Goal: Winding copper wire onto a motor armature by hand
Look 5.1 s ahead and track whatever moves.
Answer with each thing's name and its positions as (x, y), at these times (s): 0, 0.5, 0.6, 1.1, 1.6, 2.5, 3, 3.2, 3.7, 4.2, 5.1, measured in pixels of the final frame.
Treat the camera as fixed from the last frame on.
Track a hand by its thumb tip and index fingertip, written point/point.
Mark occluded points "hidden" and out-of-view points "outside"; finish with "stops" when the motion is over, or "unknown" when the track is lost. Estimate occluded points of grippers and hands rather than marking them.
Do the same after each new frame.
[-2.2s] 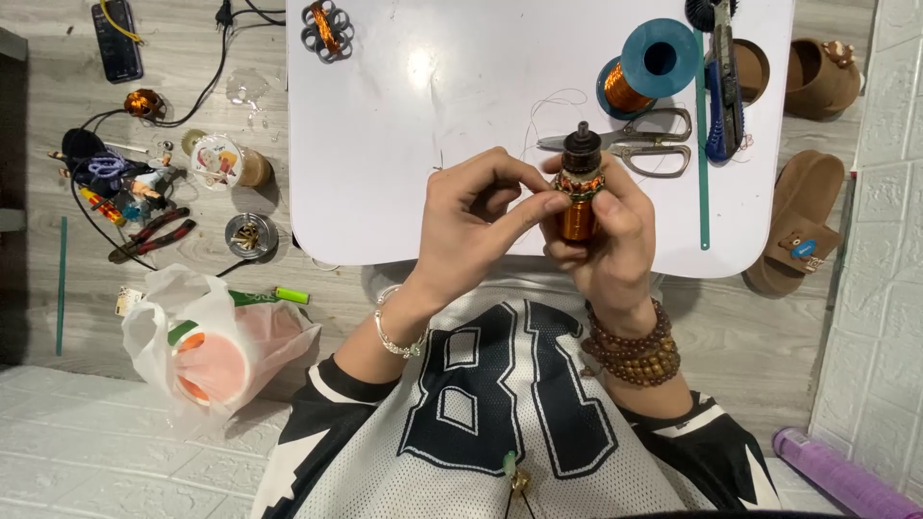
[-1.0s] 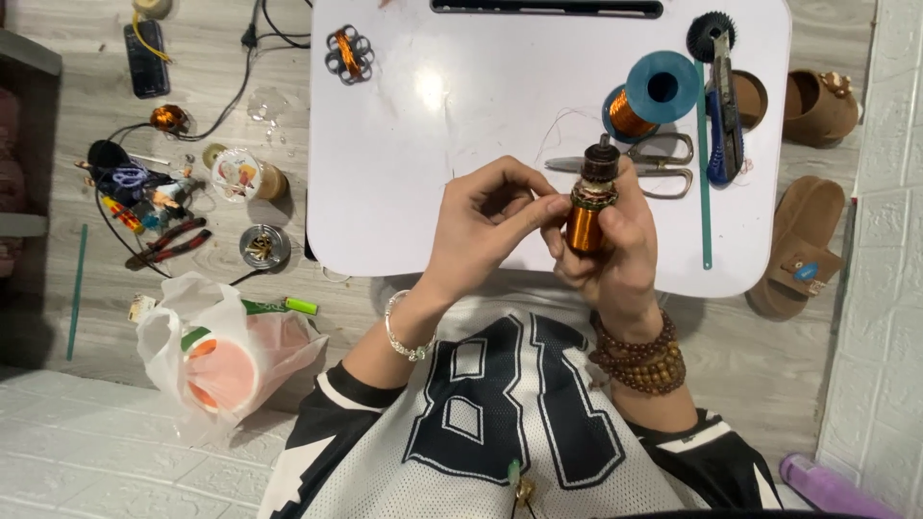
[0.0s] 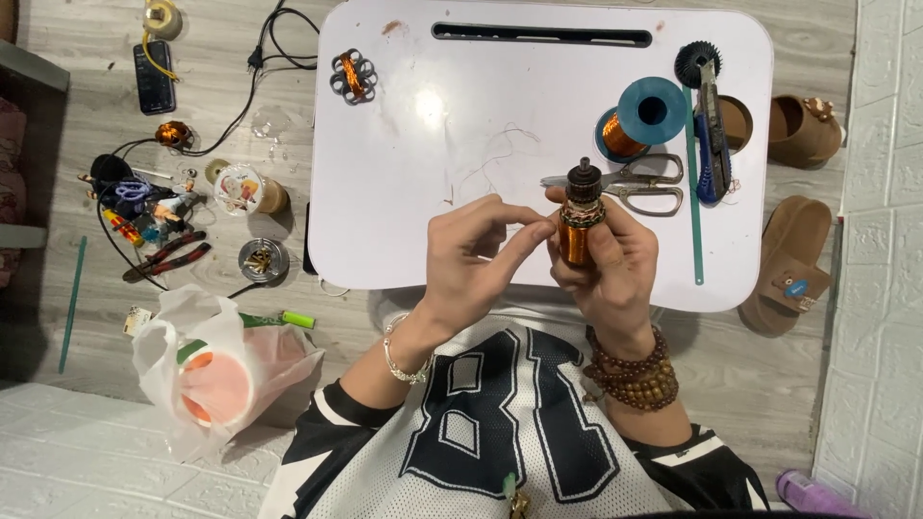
copper-wound motor armature: (581, 216) (587, 226) (586, 226) (577, 212) (586, 219) (589, 219) (585, 220) (589, 224) (588, 230) (585, 235) (578, 226)
left hand: (549, 225)/(548, 224) (556, 229)/(555, 225) (556, 229)/(557, 226) (556, 220)/(552, 214) (565, 227)/(562, 221) (568, 223)/(573, 199) (574, 230)/(569, 207) (573, 232)/(567, 212) (571, 240)/(567, 222) (575, 252)/(587, 215) (575, 238)/(567, 208)
right hand: (595, 224)/(554, 196) (587, 235)/(551, 213) (589, 237)/(551, 208) (595, 221)/(570, 190) (595, 236)/(554, 209) (598, 226)/(590, 194) (600, 228)/(563, 197) (598, 238)/(559, 205) (593, 247)/(555, 216) (600, 249)/(571, 197) (585, 242)/(573, 208)

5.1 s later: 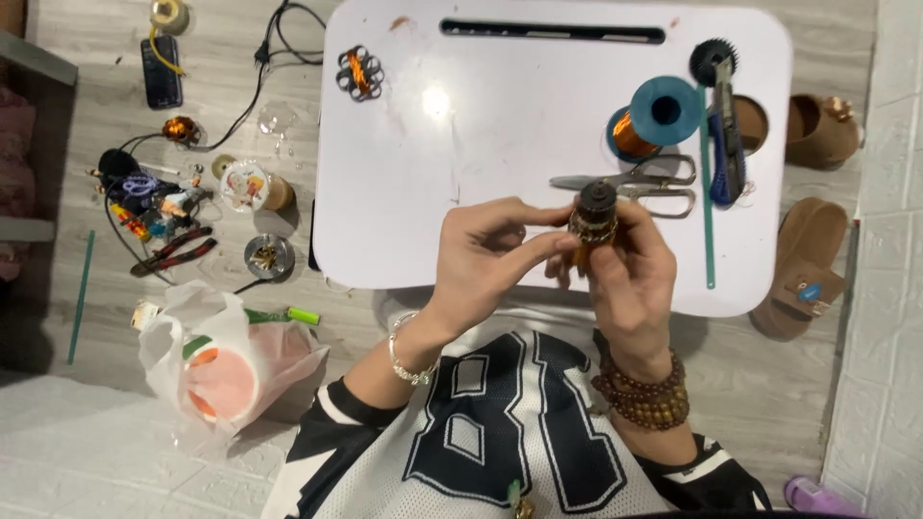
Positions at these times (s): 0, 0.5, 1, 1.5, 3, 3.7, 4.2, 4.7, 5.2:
copper-wound motor armature: (591, 228) (605, 234) (583, 213) (585, 214) (564, 198) (561, 185) (572, 188) (578, 198) (580, 201)
left hand: (587, 241)/(580, 210) (580, 241)/(577, 231) (562, 222)/(558, 215) (568, 228)/(564, 219) (558, 210)/(560, 183) (556, 201)/(545, 167) (561, 201)/(553, 167) (561, 207)/(560, 173) (562, 211)/(566, 175)
right hand: (597, 245)/(586, 208) (622, 250)/(587, 205) (599, 219)/(581, 192) (600, 225)/(555, 194) (568, 198)/(573, 175) (585, 188)/(555, 173) (583, 201)/(549, 178) (593, 210)/(577, 179) (585, 213)/(574, 177)

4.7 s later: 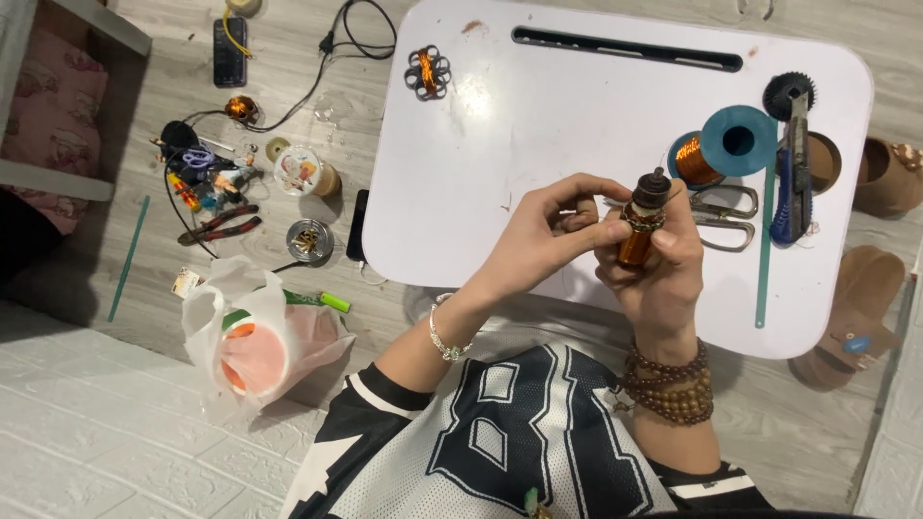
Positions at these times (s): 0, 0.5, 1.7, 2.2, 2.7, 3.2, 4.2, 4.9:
left hand: (626, 228)/(626, 195) (627, 233)/(633, 197) (610, 225)/(611, 212) (609, 224)/(607, 213) (614, 239)/(606, 228) (616, 245)/(615, 234) (612, 240)/(607, 223) (609, 234)/(607, 225)
right hand: (655, 234)/(640, 202) (648, 236)/(639, 200) (653, 236)/(634, 210) (640, 231)/(620, 181) (628, 244)/(615, 207) (643, 253)/(609, 221) (621, 253)/(603, 223) (651, 255)/(601, 209)

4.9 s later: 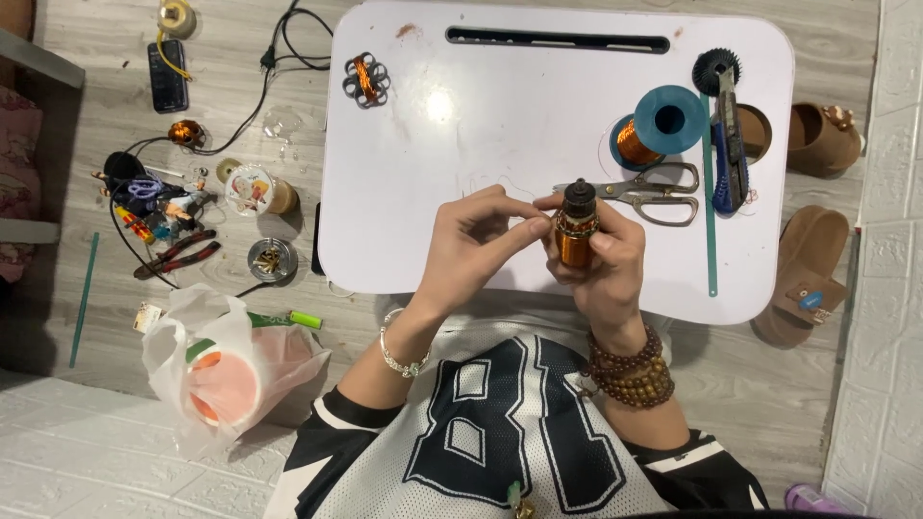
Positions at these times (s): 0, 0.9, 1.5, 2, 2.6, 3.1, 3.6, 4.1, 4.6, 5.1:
copper-wound motor armature: (577, 226) (550, 241) (512, 220) (524, 224) (531, 230) (545, 239) (556, 235) (571, 223) (589, 227) (588, 239)
left hand: (547, 226)/(546, 217) (547, 256)/(560, 229) (495, 223)/(521, 209) (507, 227)/(532, 216) (517, 236)/(542, 219) (529, 241)/(549, 221) (543, 248)/(556, 220) (569, 241)/(564, 211) (568, 234)/(566, 223) (572, 247)/(569, 241)
right hand: (590, 242)/(542, 202) (583, 252)/(560, 157) outside unknown

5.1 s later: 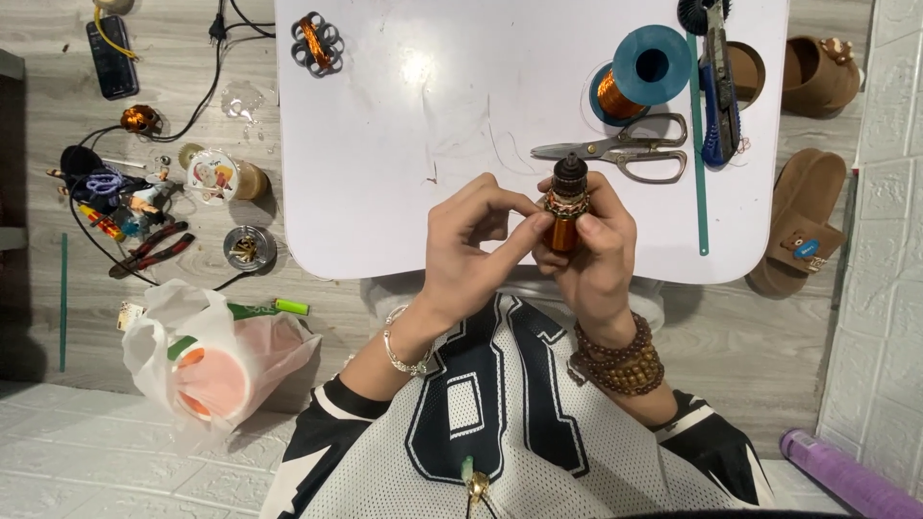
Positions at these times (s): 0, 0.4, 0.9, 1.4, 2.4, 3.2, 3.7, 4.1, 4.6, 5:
left hand: (546, 218)/(542, 211) (547, 221)/(543, 215) (552, 217)/(540, 207) (552, 218)/(537, 208) (542, 217)/(540, 211) (541, 218)/(538, 215) (535, 216)/(532, 213) (541, 225)/(538, 225) (534, 221)/(531, 221) (530, 225)/(527, 225)
right hand: (579, 221)/(549, 190) (571, 226)/(561, 197) (579, 218)/(528, 180) (583, 197)/(532, 175) (565, 239)/(584, 198) (572, 216)/(539, 197) (580, 213)/(529, 190) (581, 210)/(539, 190) (593, 208)/(535, 181) (590, 216)/(537, 186)

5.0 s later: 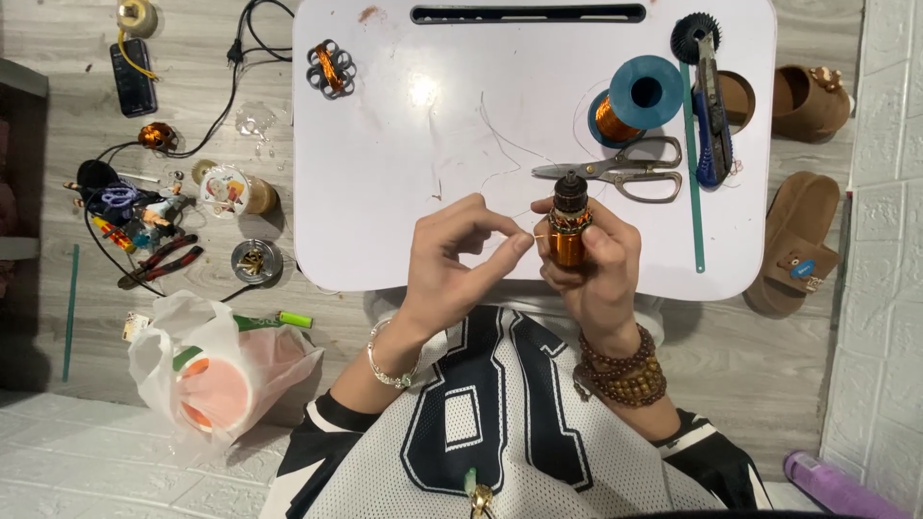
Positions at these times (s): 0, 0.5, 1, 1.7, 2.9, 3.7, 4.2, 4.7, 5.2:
copper-wound motor armature: (568, 222) (573, 234) (561, 225) (564, 236) (556, 227) (562, 239) (552, 234) (556, 238) (564, 235)
left hand: (529, 238)/(526, 238) (536, 236)/(533, 233) (542, 234)/(537, 231) (543, 244)/(536, 238) (547, 242)/(534, 232) (548, 248)/(537, 240) (548, 251)/(531, 242) (548, 251)/(535, 232) (553, 253)/(545, 243)
right hand: (585, 230)/(536, 202) (583, 246)/(574, 209) (584, 230)/(533, 208) (577, 246)/(534, 222) (577, 237)/(535, 211) (570, 235)/(559, 212) (568, 250)/(541, 226) (585, 234)/(546, 218) (574, 246)/(569, 224)

